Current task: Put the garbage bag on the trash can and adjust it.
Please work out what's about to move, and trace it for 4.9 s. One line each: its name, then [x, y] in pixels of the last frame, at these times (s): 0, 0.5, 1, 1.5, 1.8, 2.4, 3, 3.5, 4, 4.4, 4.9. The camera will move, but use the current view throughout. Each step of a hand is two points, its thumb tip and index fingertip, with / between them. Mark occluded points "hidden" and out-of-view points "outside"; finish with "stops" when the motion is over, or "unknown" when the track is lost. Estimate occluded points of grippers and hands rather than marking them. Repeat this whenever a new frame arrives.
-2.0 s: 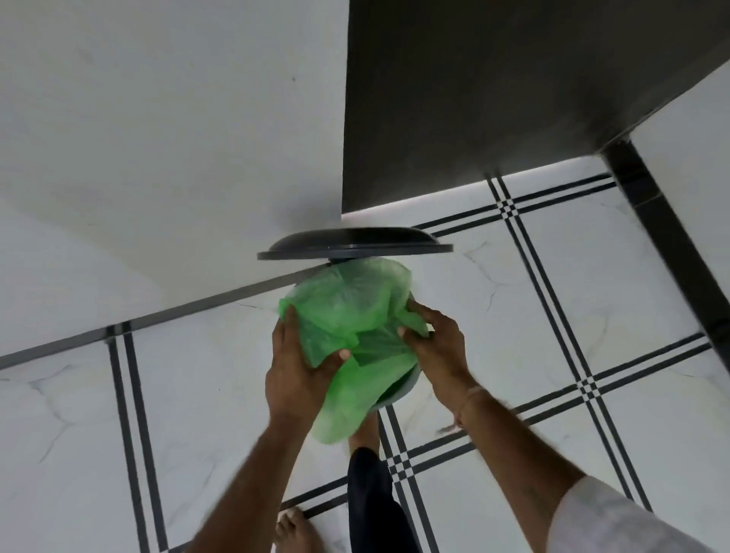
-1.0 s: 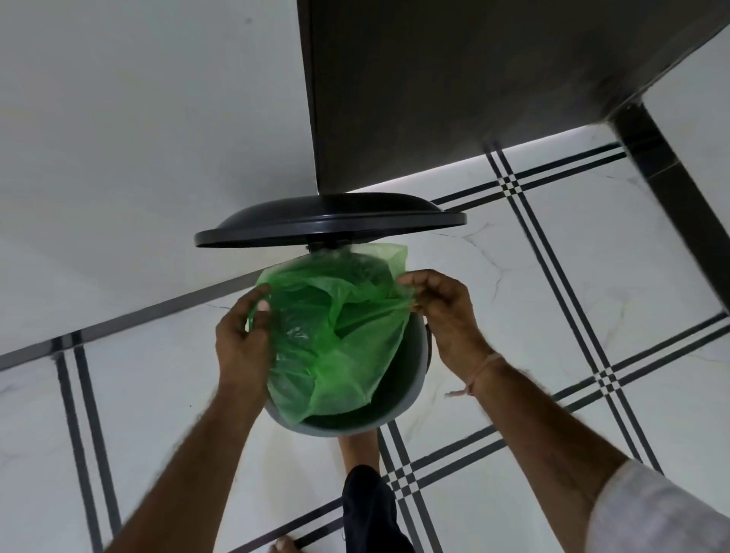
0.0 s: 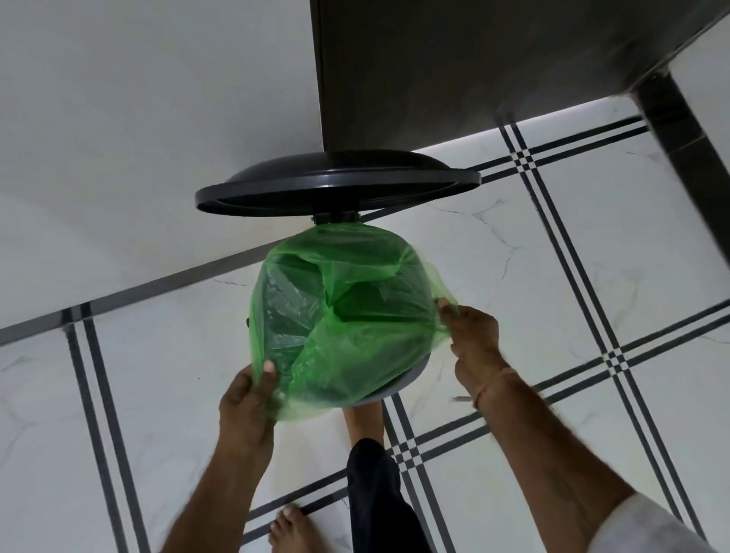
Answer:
left hand: [272, 364]/[276, 365] [283, 391]/[298, 386] [304, 404]/[310, 400] [311, 402]/[309, 399] [251, 357]/[281, 357] [246, 345]/[274, 346] [245, 336]/[277, 337] [245, 338]/[278, 336] [251, 337]/[284, 338] [250, 335]/[283, 340] [248, 325]/[238, 310]
right hand: [438, 300]/[443, 318] [451, 324]/[441, 335] [444, 355]/[441, 354] [440, 324]/[426, 326] [438, 315]/[423, 320] [438, 318]/[421, 326] [322, 295]/[327, 296] [333, 300]/[351, 283] [341, 319]/[354, 290] [410, 295]/[403, 254] [425, 267]/[424, 261]

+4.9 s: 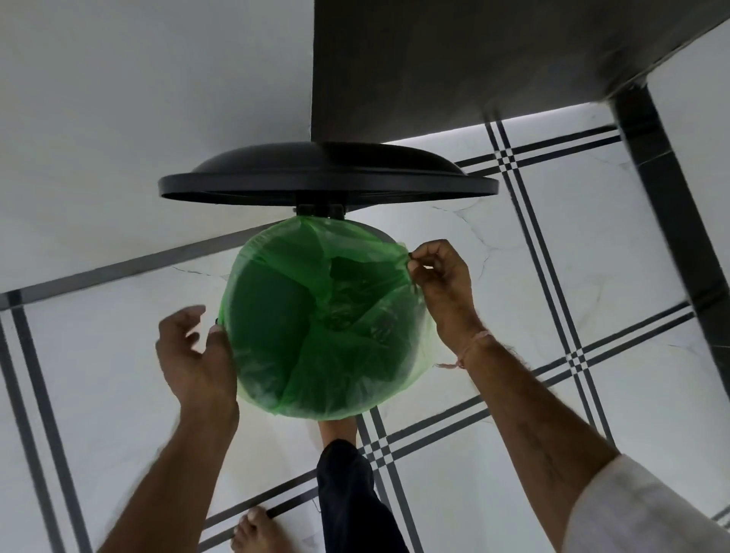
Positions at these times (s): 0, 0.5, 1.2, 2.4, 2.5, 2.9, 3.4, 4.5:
left hand: [214, 327]/[202, 310] [246, 239]/[249, 264] [245, 230]/[258, 251] [238, 372]/[258, 367] [245, 380]/[262, 374] [265, 395]/[268, 395] [280, 399]/[283, 388] [260, 376]/[274, 357]
right hand: [412, 270]/[411, 263] [398, 237]/[399, 250] [415, 283]/[405, 284] [436, 322]/[419, 335] [442, 330]/[411, 335] [405, 363]/[403, 362] [416, 345]/[399, 340] [298, 335]/[305, 324]

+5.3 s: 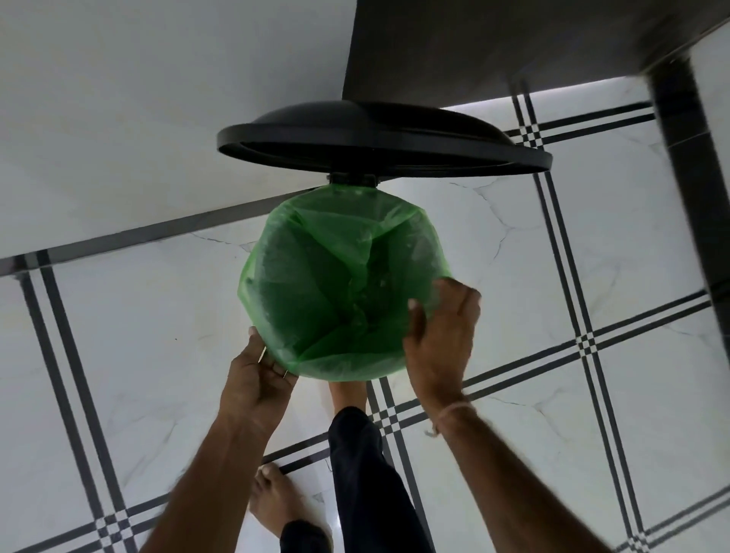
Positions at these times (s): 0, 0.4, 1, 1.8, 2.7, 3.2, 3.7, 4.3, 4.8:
green plastic garbage bag: [344, 283] [354, 285] [354, 287] [361, 286] [356, 288] [355, 293] [352, 287] stops
left hand: [263, 326]/[283, 323] [275, 338]/[292, 332] [250, 320]/[278, 327] [296, 197]/[299, 212] [252, 293]/[253, 297] [262, 323]/[284, 322] [264, 335]/[279, 326] [274, 336]/[285, 324] [262, 332]/[281, 328]
right hand: [414, 305]/[430, 287] [434, 317]/[418, 316] [443, 312]/[425, 317] [415, 188]/[413, 217] [443, 297]/[426, 317] [440, 323]/[421, 323] [433, 322]/[426, 324] [436, 323]/[427, 318] [439, 317]/[423, 317]

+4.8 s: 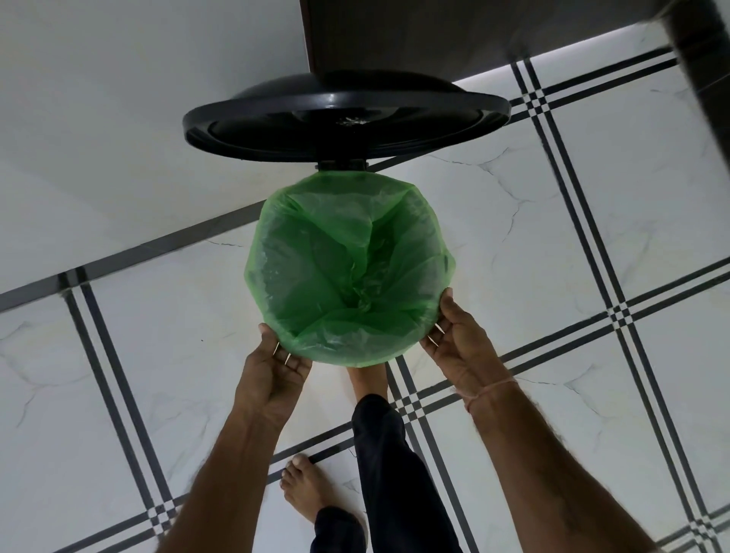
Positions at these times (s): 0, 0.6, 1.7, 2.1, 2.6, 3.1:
left hand: [269, 322]/[287, 317] [284, 338]/[302, 343] [286, 325]/[287, 319] [267, 320]/[285, 315] [263, 319]/[284, 315] [157, 149]/[179, 179]
right hand: [442, 294]/[426, 296] [443, 302]/[421, 311] [441, 292]/[434, 292] [445, 286]/[431, 288] [457, 273]/[423, 286] [523, 87]/[516, 74]

